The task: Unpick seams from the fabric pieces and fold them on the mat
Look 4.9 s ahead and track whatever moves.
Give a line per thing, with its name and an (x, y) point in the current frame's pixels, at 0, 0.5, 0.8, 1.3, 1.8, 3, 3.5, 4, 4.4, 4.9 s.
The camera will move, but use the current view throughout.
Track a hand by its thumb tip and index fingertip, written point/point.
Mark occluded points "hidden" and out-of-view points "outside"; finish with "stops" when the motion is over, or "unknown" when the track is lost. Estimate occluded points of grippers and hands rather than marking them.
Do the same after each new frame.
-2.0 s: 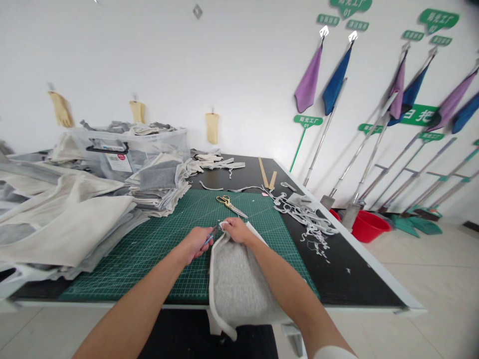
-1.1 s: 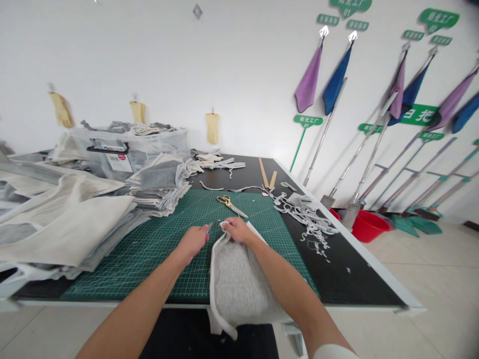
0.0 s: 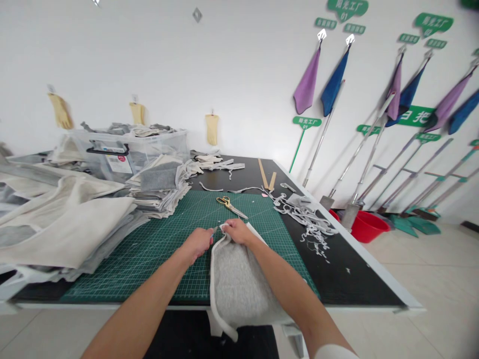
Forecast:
blue thread snips: (213, 232) (210, 233) (214, 230) (216, 229) (216, 229) (216, 228) (219, 228) (218, 228) (208, 227) (195, 225)
right hand: (224, 227)/(224, 233) (224, 226)/(224, 233) (224, 226)/(225, 233) (224, 227)/(224, 233) (224, 227)/(224, 233) (224, 227)/(225, 233) (224, 227)/(226, 234) (224, 227)/(225, 234) (224, 227)/(225, 234) (220, 216)/(224, 225)

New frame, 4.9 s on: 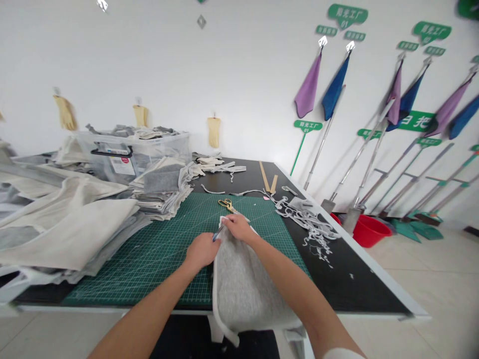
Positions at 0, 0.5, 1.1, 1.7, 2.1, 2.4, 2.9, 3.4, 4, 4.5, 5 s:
grey and white fabric piece: (242, 286) (207, 284) (204, 285) (205, 284) (204, 284) (204, 283) (204, 283) (204, 285) (205, 282) stops
blue thread snips: (197, 228) (184, 226) (184, 229) (185, 230) (186, 230) (184, 230) (185, 231) (184, 231) (180, 230) stops
right hand: (223, 219)/(226, 228) (226, 229)/(233, 232) (230, 230)/(228, 228) (235, 234)/(235, 231) unknown

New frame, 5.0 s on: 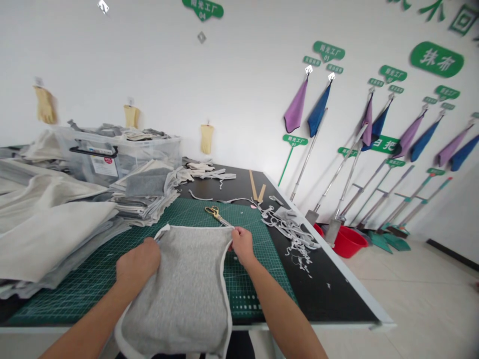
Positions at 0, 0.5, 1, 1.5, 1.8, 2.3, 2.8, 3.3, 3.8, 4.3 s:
blue thread snips: (159, 237) (160, 239) (192, 234) (210, 236) stops
left hand: (148, 248)/(149, 253) (161, 245)/(149, 252) (194, 235)/(186, 236) (214, 237)/(209, 243) stops
right hand: (233, 233)/(228, 234) (229, 229)/(224, 234) (224, 231)/(221, 239) (221, 234)/(218, 241) (220, 234)/(218, 241) (220, 235)/(217, 243) (219, 236)/(218, 244) (219, 236)/(218, 245) (219, 237)/(221, 246) (218, 238)/(217, 246)

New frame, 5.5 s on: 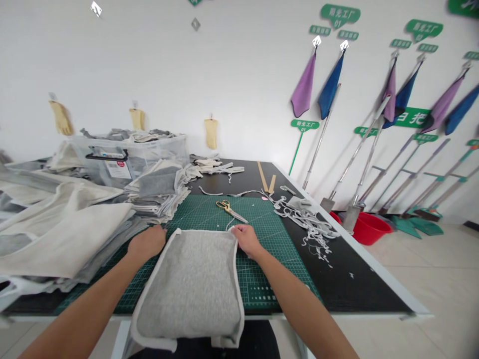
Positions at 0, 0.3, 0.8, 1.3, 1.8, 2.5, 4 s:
grey and white fabric piece: (193, 287) (194, 287) (194, 287) (194, 288) (197, 272) (212, 249) (212, 231)
right hand: (233, 230)/(232, 237) (233, 230)/(232, 237) (233, 230)/(231, 236) (234, 228)/(232, 235) (235, 209)/(235, 216) (252, 176)/(250, 183) (270, 214)/(267, 223)

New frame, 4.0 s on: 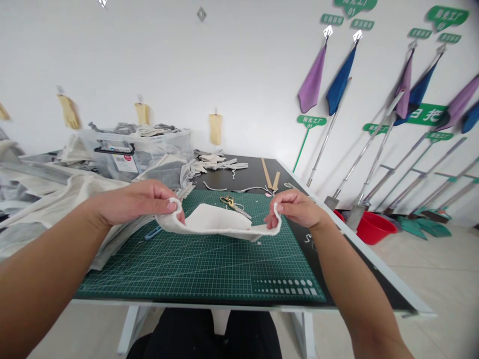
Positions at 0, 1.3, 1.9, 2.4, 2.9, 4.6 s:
grey and white fabric piece: (219, 223) (208, 255) (209, 255) (210, 254) (211, 259) (212, 259)
left hand: (180, 208)/(179, 222) (187, 223)/(180, 235) (185, 228)/(175, 237) (200, 224)/(199, 223) (216, 238)/(217, 238) (214, 237)/(219, 235)
right hand: (277, 208)/(273, 217) (246, 224)/(244, 219) (245, 225)/(243, 223) (235, 222)/(233, 222) (226, 219)/(226, 222) (238, 220)/(242, 226)

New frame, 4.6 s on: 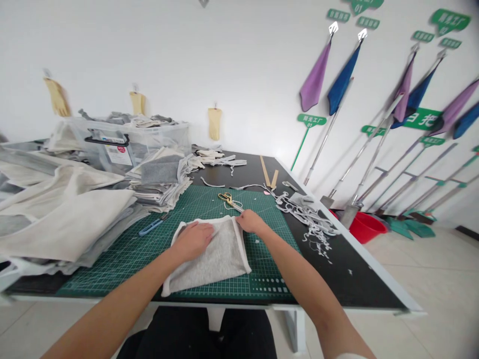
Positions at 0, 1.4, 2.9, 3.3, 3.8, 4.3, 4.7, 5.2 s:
left hand: (212, 235)/(217, 232) (212, 236)/(217, 231) (195, 225)/(196, 227) (212, 237)/(218, 220) (213, 239)/(217, 238) (205, 228)/(202, 229) (205, 222)/(194, 224) (200, 233)/(200, 232)

